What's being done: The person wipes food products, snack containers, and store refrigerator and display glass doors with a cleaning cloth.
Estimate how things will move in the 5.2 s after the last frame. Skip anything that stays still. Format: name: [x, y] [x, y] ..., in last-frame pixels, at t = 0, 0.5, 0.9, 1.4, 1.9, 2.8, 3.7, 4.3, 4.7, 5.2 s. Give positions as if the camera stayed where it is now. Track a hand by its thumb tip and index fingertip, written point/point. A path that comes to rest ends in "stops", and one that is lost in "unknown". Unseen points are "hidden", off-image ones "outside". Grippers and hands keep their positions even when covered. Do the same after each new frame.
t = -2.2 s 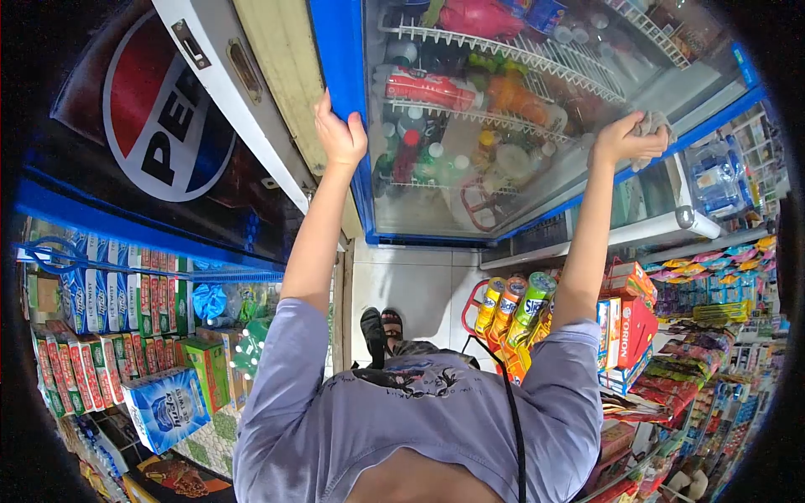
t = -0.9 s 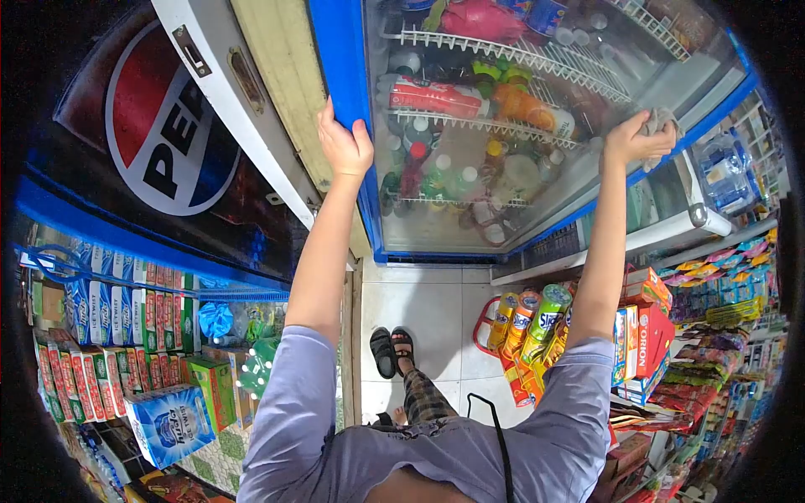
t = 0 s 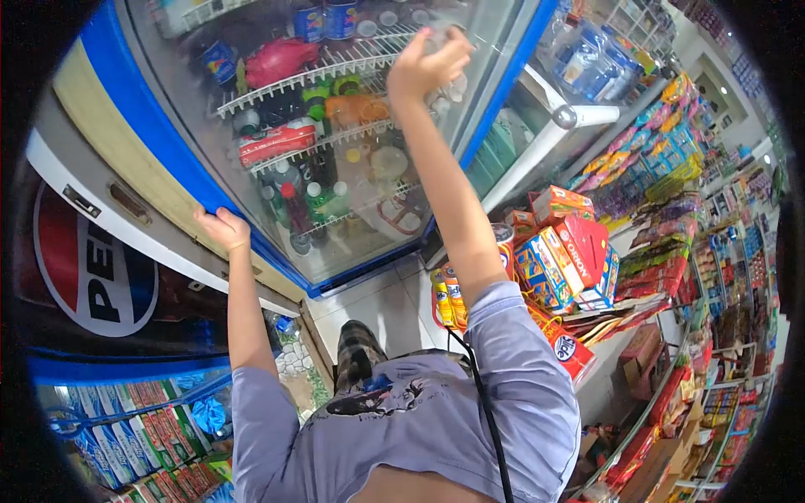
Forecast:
gray cleaning cloth: [443, 48] [325, 106] [510, 38] [366, 139] [308, 135] [334, 181] [361, 450] outside outside outside
left hand: [219, 206]/[201, 202] [219, 206]/[204, 201] [220, 206]/[202, 203] [220, 207]/[202, 200] [221, 207]/[204, 201] [228, 209]/[208, 203] [394, 499]/[393, 497] outside outside outside
right hand: [424, 32]/[449, 31] [326, 153]/[310, 162] [506, 7]/[534, 18] [341, 163]/[328, 156] [280, 159]/[279, 139] [310, 187]/[323, 177] [346, 362]/[346, 359] outside outside outside

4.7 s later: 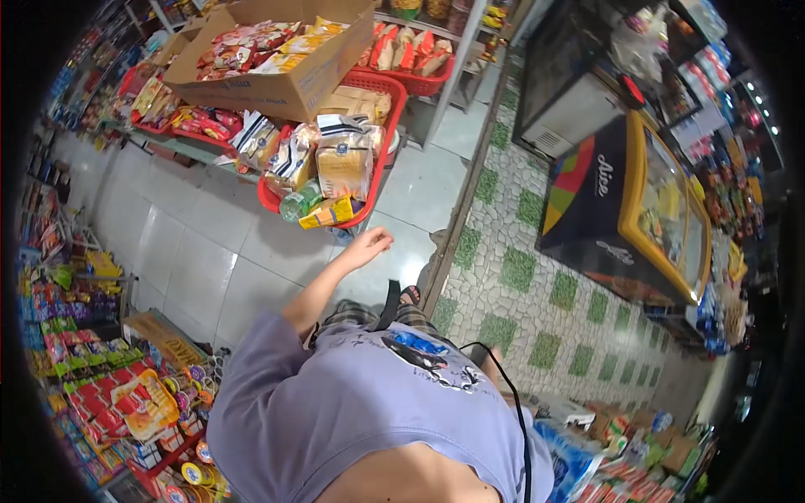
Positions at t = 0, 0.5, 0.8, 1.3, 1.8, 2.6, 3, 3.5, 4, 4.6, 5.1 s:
gray cleaning cloth: [428, 356] [443, 188] [411, 202] [387, 184] [366, 76] [354, 56] [339, 130] [333, 98] [330, 53] [365, 138] [368, 133]
bag of sliced bread: [345, 161] [345, 161] [349, 162] [358, 170] [355, 122] [332, 137] [330, 82] [342, 88] [328, 124] [314, 111] [349, 102]
left hand: [389, 241]/[392, 240] [333, 127]/[316, 132] [331, 117]/[323, 118] [342, 124]/[340, 132] [334, 78]/[339, 78] [320, 55]/[327, 68] [275, 30]/[288, 38] [277, 37]/[300, 37] [292, 42]/[306, 57] [268, 53]/[283, 52] [293, 40]/[296, 29]
right hand: [488, 351]/[485, 350] [465, 176]/[457, 180] [423, 189]/[421, 191] [410, 171]/[408, 169] [346, 87]/[353, 76] [319, 80]/[329, 52] [332, 129]/[336, 120] [311, 108]/[313, 99] [318, 47]/[328, 32] [368, 102]/[378, 100] [373, 101]/[386, 82]

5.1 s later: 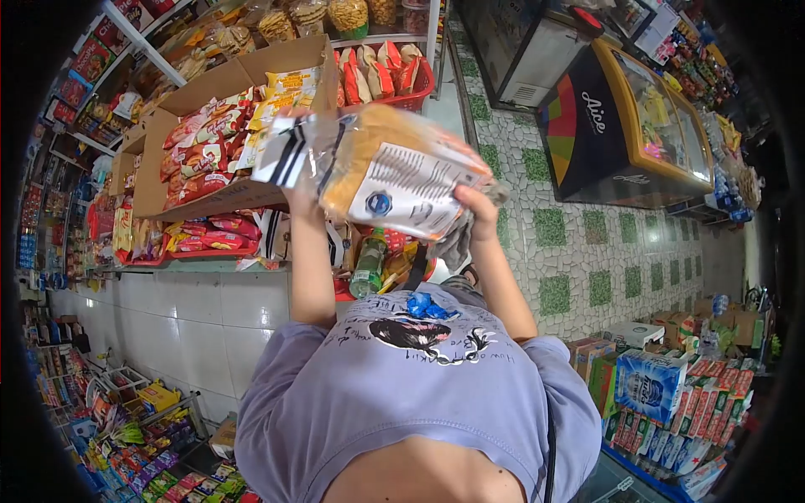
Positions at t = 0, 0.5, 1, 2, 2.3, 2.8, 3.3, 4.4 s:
gray cleaning cloth: [468, 226] [459, 234] [385, 246] [472, 113] [466, 156] [522, 144] [510, 173] [529, 154]
bag of sliced bread: [384, 170] [380, 143] [371, 142] [404, 192] [395, 190] [434, 211] [440, 187] [486, 196]
left hand: [304, 133]/[292, 114] [348, 165]/[376, 150] [349, 168]/[355, 153] [380, 211]/[371, 180] [368, 179]/[367, 161] [396, 190]/[401, 174] [421, 165]/[425, 154] [450, 199]/[467, 197]
right hand: [461, 190]/[452, 154] [438, 228]/[455, 218] [367, 249]/[377, 212] [454, 93]/[472, 93] [435, 152]/[443, 149] [524, 125]/[524, 126] [494, 163]/[491, 158] [507, 155]/[508, 141]

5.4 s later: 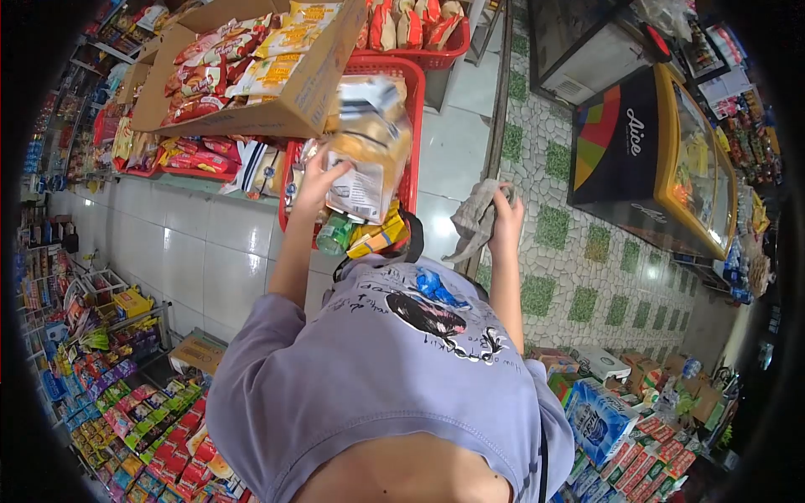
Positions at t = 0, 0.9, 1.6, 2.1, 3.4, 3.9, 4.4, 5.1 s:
gray cleaning cloth: [477, 214] [450, 222] [448, 230] [416, 200] [427, 148] [457, 161] [588, 161] [458, 177]
bag of sliced bread: [367, 148] [379, 188] [368, 188] [368, 188] [368, 188] [368, 188] [368, 188] hidden
green tea bottle: [336, 231] [336, 231] [309, 241] [406, 106] [478, 69] [483, 99] [511, 159] [435, 104]
left hand: [344, 159]/[341, 143] [347, 188]/[345, 176] [313, 245]/[299, 235] [368, 148]/[409, 142] [398, 101]/[412, 88] [404, 128]/[418, 117] [439, 205]/[470, 168] [417, 194]/[404, 123]
right hand: [494, 190]/[493, 190] [451, 198]/[452, 194] [450, 207]/[450, 204] [403, 198]/[423, 186] [414, 158]/[421, 137] [430, 167]/[442, 151] [588, 159]/[603, 149] [433, 177]/[452, 146]

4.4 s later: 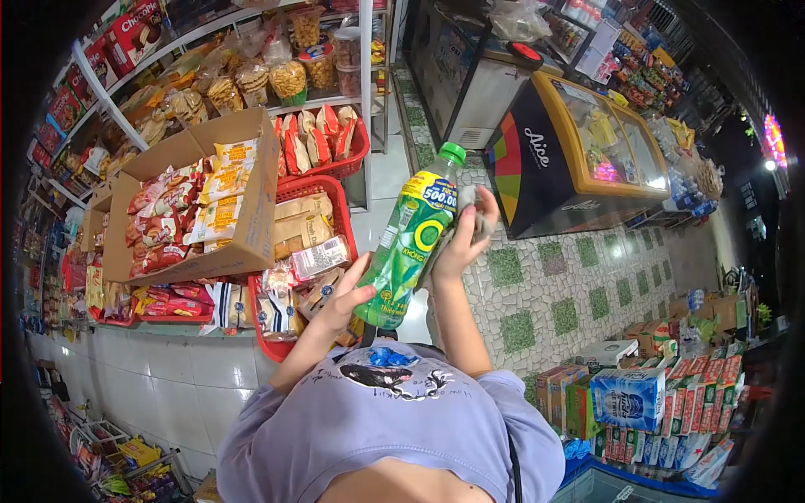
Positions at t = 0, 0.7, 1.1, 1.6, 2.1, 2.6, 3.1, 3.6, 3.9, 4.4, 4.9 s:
gray cleaning cloth: [468, 211] [382, 266] [343, 292] [310, 259] [310, 283] [310, 261] [342, 240] [338, 253] [328, 249] [317, 260] [322, 212]
green tea bottle: [410, 239] [347, 223] [295, 225] [315, 286] [302, 262] [297, 262] [299, 290] [287, 277] [310, 314] [291, 309] [318, 282]
left hand: [373, 291]/[388, 256] [357, 289]/[332, 242] [296, 283]/[297, 253] [317, 313]/[333, 292] [293, 282]/[303, 266] [302, 291]/[303, 269] [306, 316]/[289, 269] [278, 311]/[288, 277] [288, 349]/[304, 316] [288, 324]/[291, 284] [321, 302]/[302, 264]
right hand: [466, 211]/[476, 196] [364, 273]/[371, 245] [330, 292]/[333, 262] [298, 261]/[307, 250] [290, 276]/[299, 273] [292, 252]/[300, 250] [335, 205]/[344, 209] [325, 241]/[333, 241] [349, 215]/[330, 219] [308, 267]/[315, 252] [338, 215]/[343, 212]

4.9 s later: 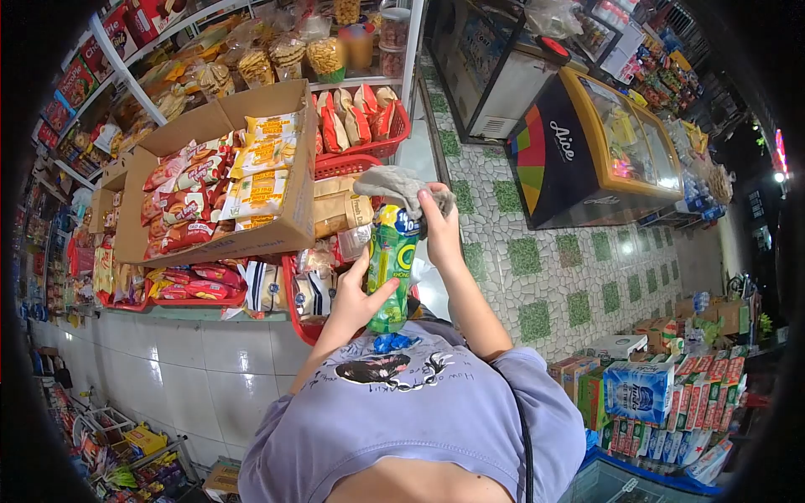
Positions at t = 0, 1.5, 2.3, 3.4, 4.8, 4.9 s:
gray cleaning cloth: [402, 187] [429, 225] [431, 217] stops
green tea bottle: [394, 262] [376, 284] [391, 274] [392, 272] [385, 262] [385, 263]
left hand: [395, 282]/[374, 242] [369, 303]/[366, 256] [388, 298]/[384, 253] [388, 297]/[371, 254] [380, 288]/[371, 247] [387, 288]/[374, 247]
right hand: [422, 192]/[423, 190] [426, 226]/[433, 220] [429, 209]/[434, 210] [427, 206]/[429, 209] [422, 212]/[424, 211] [425, 212]/[431, 211]

